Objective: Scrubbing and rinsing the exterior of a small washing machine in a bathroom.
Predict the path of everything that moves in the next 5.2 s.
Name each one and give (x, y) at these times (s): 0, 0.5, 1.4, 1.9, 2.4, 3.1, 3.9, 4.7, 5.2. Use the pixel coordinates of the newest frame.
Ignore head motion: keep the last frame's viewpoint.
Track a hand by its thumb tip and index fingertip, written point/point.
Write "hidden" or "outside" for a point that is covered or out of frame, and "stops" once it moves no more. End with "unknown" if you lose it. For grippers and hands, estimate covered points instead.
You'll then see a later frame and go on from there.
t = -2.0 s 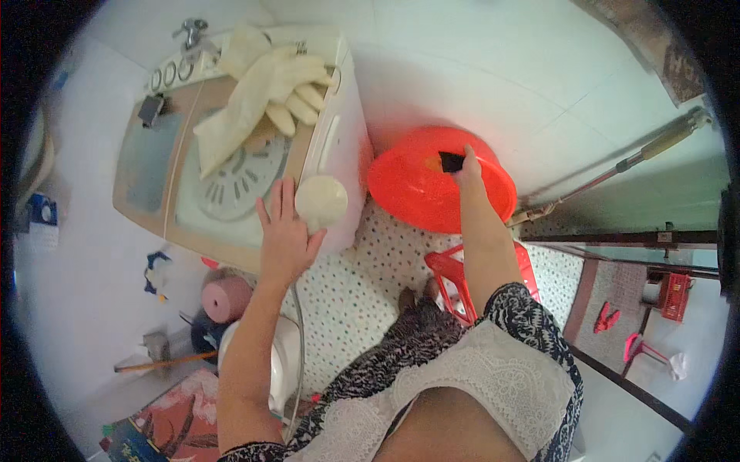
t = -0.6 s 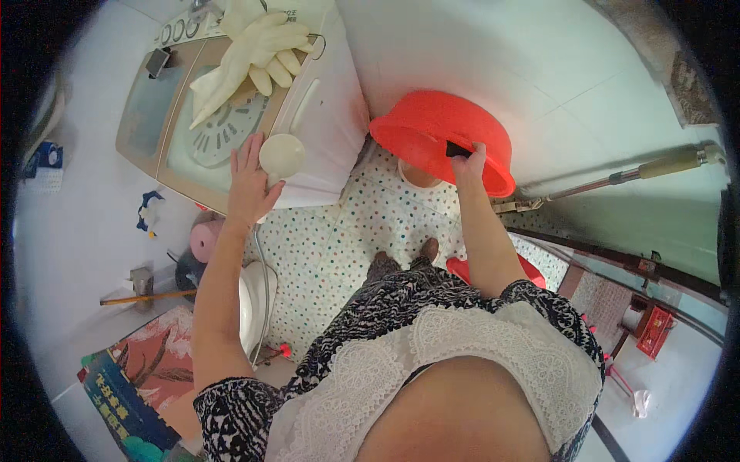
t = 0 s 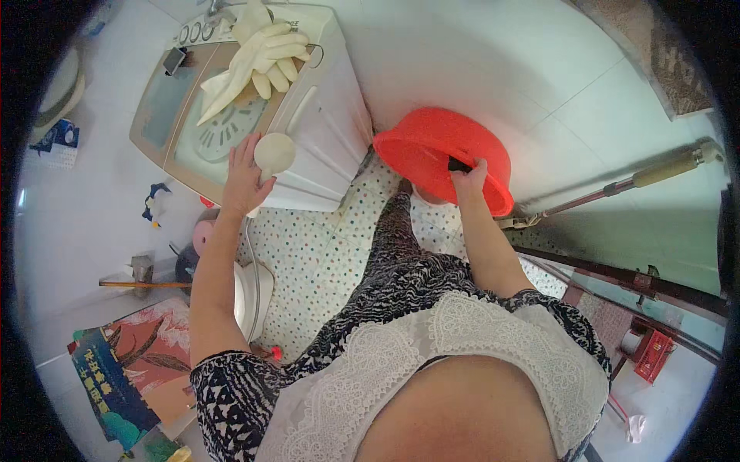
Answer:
red plastic basin: (443, 156) (478, 159) (489, 173) (467, 202) stops
black scouring pad: (459, 165) (488, 172) (487, 199) (312, 191) (333, 182) (355, 186) (330, 176) (336, 197) (349, 197)
cream handheld shower head: (274, 152) (273, 142) (276, 146) (277, 180) (306, 188) (321, 184) (319, 195) (327, 186) (333, 182)
left hand: (272, 179)/(266, 166) (271, 168)/(261, 161) (272, 171)/(262, 164) (275, 206)/(269, 189) (306, 203)/(299, 193) (323, 195)/(316, 187) (319, 206)/(316, 199) (325, 196)/(323, 188) (334, 191)/(328, 185)
right hand: (476, 154)/(471, 146) (504, 163)/(502, 156) (503, 195)/(495, 188) (308, 201)/(310, 187) (326, 182)/(328, 179) (346, 185)/(355, 185) (327, 187)/(336, 176) (326, 207)/(337, 196) (342, 197)/(349, 196)

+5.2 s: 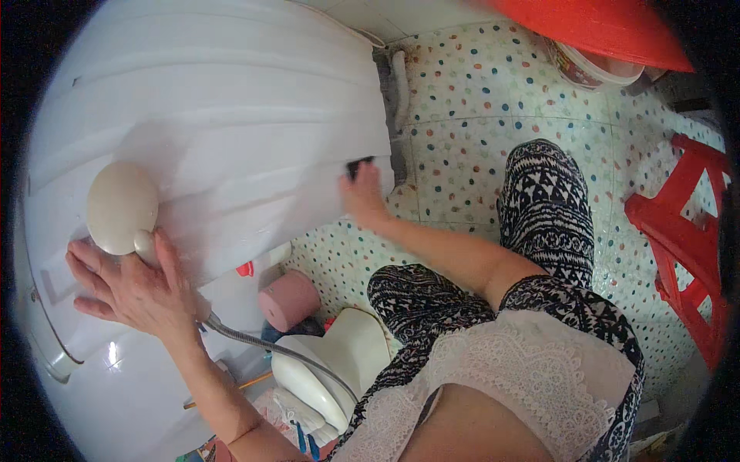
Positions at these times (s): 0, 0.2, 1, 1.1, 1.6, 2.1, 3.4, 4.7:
black scouring pad: (360, 167) (389, 155) (361, 177) (389, 161) (340, 136) (405, 143) (314, 119) (368, 79)
cream handheld shower head: (121, 208) (127, 181) (215, 156) (217, 146) (228, 121) (236, 113) (215, 144) (185, 154)
left hand: (156, 227)/(123, 227) (155, 203)/(124, 195) (243, 188)/(220, 181) (244, 180)/(222, 176) (252, 152)/(234, 146) (261, 137)/(240, 129) (244, 170)/(223, 159) (205, 180)/(180, 162)
right hand: (339, 179)/(362, 165) (371, 151)/(385, 161) (348, 195)/(370, 174) (374, 167)/(389, 161) (326, 170)/(350, 127) (402, 139)/(390, 156) (304, 149)/(324, 113) (355, 82)/(362, 79)

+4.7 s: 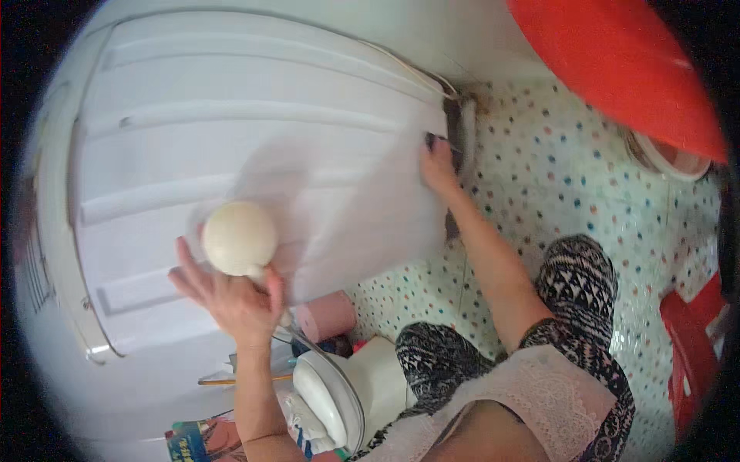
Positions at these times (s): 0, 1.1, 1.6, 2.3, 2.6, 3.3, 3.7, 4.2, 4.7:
black scouring pad: (432, 141) (139, 205) (244, 183) (367, 155) (109, 143) (110, 93) (383, 66) (184, 27) (320, 55)
cream handheld shower head: (239, 238) (180, 319) (114, 351) (111, 317) (119, 305) (121, 281) (123, 259) (127, 259) (147, 235)
left hand: (257, 264)/(235, 244) (209, 350)/(177, 324) (139, 371)/(115, 356) (134, 340)/(118, 321) (141, 326)/(125, 306) (142, 300)/(133, 279) (142, 281)/(135, 261) (150, 274)/(139, 258) (177, 252)/(163, 246)
right hand: (418, 145)/(428, 138) (163, 235)/(138, 186) (249, 220)/(242, 167) (338, 174)/(367, 140) (111, 185)/(113, 126) (108, 131)/(113, 79) (359, 84)/(374, 57) (184, 48)/(193, 16) (306, 86)/(325, 52)

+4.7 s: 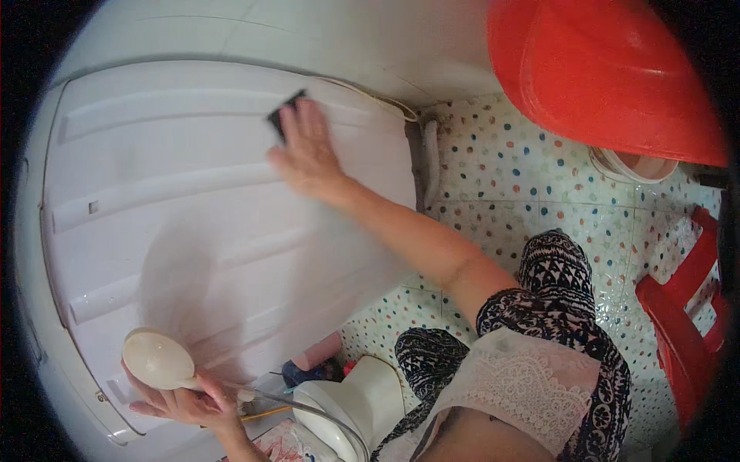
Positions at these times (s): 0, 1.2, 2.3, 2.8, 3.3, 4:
black scouring pad: (287, 114) (380, 115) (417, 113) (435, 234) (405, 264) (342, 319)
cream handheld shower head: (158, 358) (167, 343) (183, 334) (181, 346) (186, 362) (189, 384)
left hand: (197, 373)/(175, 361) (210, 350)/(185, 338) (219, 356)/(198, 343) (222, 360)/(199, 351) (222, 379)/(209, 375) (224, 400)/(205, 396)
right hand: (275, 154)/(291, 110) (363, 116)/(386, 115) (416, 114)/(420, 112) (429, 239)/(435, 229) (383, 273)/(401, 262) (334, 352)/(351, 315)

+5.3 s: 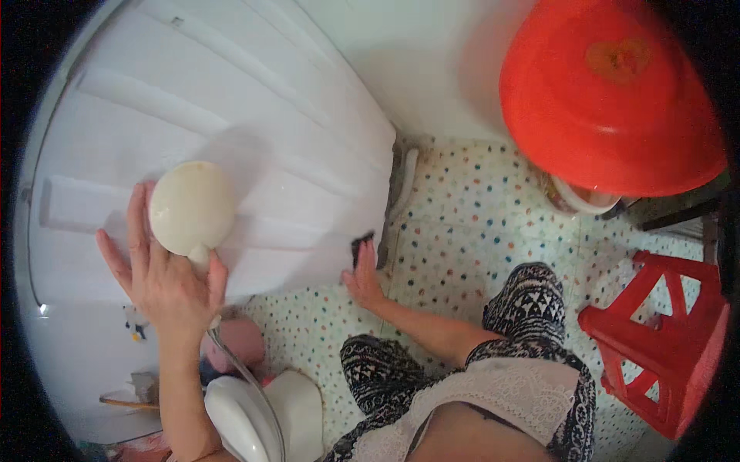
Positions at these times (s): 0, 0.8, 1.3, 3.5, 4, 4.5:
black scouring pad: (362, 247) (304, 290) (341, 259) hidden hidden hidden
cream handheld shower head: (193, 208) (126, 283) (100, 327) hidden hidden hidden
left hand: (200, 248)/(182, 204) (154, 319)/(121, 296) (134, 353)/(99, 332) unknown
right hand: (340, 274)/(359, 243) (305, 307)/(308, 292) (346, 254)/(344, 254) unknown

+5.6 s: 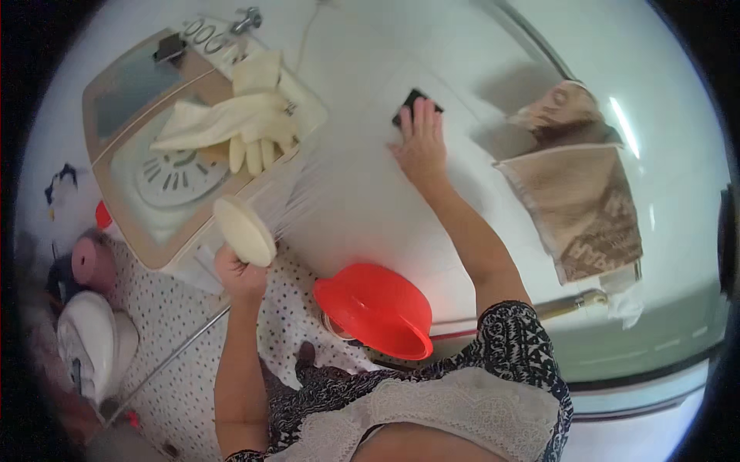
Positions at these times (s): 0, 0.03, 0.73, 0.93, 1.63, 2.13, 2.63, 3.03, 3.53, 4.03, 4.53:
black scouring pad: (415, 107) (400, 122) (346, 151) (364, 222) (359, 139) (317, 95) (333, 106) (317, 85) (329, 95) (315, 71) (351, 116)
cream handheld shower head: (244, 231) (247, 235) (257, 272) (252, 273) (268, 245) (274, 186) (291, 160) (281, 181) (294, 177) (292, 192) (311, 196)
left hand: (261, 239)/(257, 249) (261, 242)/(258, 251) (265, 280)/(263, 276) (261, 281)/(258, 278) (275, 255)/(275, 254) (286, 197)/(282, 193) (303, 174)/(297, 169) (293, 195)/(288, 190) (308, 192)/(301, 184) (304, 206)/(298, 199) (324, 209)/(318, 205)
right hand: (401, 151)/(417, 121) (384, 160)/(393, 124) (348, 177)/(346, 153) (374, 236)/(364, 222) (364, 148)/(363, 138) (308, 111)/(319, 91) (324, 125)/(324, 107) (307, 104)/(308, 87) (323, 111)/(321, 97) (307, 85)/(309, 70) (341, 133)/(346, 118)

